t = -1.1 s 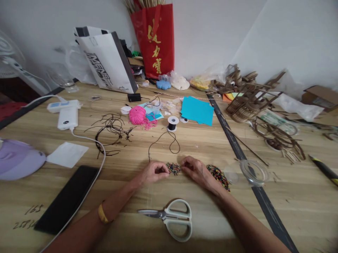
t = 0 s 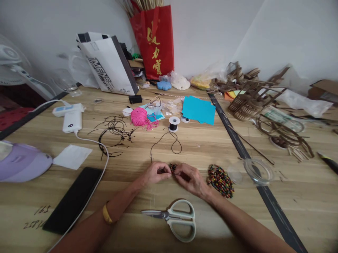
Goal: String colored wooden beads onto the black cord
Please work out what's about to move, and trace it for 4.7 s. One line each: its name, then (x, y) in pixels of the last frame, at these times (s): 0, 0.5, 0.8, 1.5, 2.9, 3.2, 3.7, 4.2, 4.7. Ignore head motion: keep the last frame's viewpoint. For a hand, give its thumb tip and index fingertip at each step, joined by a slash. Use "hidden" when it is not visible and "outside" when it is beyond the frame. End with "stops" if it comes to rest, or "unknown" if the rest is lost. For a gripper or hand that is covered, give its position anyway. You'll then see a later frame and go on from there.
right hand: (177, 175)/(175, 177) (176, 176)/(173, 176) (176, 177)/(173, 177) (175, 178)/(172, 178) (175, 179)/(172, 178) (175, 179)/(173, 180) (177, 179)/(174, 178) (177, 179)/(173, 179) (184, 170)/(183, 174)

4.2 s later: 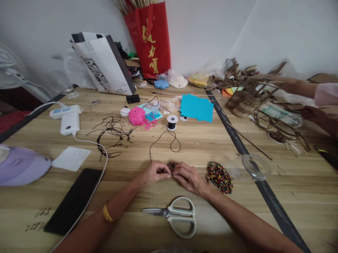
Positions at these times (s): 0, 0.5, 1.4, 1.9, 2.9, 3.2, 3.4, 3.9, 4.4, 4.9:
right hand: (176, 177)/(172, 177) (183, 168)/(182, 172) (181, 170)/(180, 173) (176, 173)/(174, 173) stops

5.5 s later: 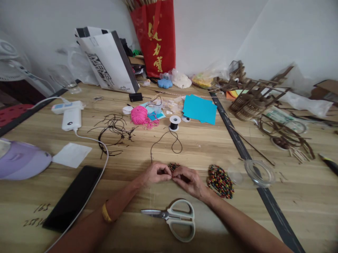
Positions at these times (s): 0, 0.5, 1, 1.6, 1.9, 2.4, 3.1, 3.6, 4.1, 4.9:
left hand: (172, 179)/(171, 179) (172, 177)/(171, 177) (172, 179)/(173, 178) (167, 167)/(164, 168) (167, 167)/(164, 169) (168, 168)/(165, 169) (168, 177)/(168, 177) (170, 178)/(170, 179) (169, 176)/(170, 177) (169, 175)/(170, 176)
right hand: (174, 180)/(172, 179) (175, 179)/(174, 179) (177, 181)/(174, 181) (187, 164)/(183, 162) (185, 169)/(179, 161) (182, 171)/(177, 162) (184, 164)/(184, 167) (185, 169)/(184, 172) (183, 170)/(181, 173) (176, 174)/(175, 175)

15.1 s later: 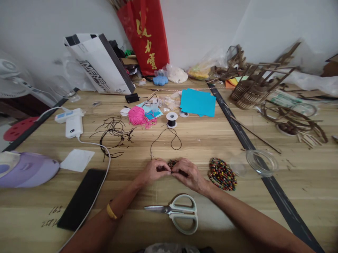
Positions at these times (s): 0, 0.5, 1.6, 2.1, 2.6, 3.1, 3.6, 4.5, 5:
right hand: (173, 175)/(173, 174) (172, 174)/(174, 175) (174, 173)/(175, 175) (177, 169)/(174, 169) (174, 171)/(173, 170) (175, 170)/(173, 172) (174, 171)/(173, 172) stops

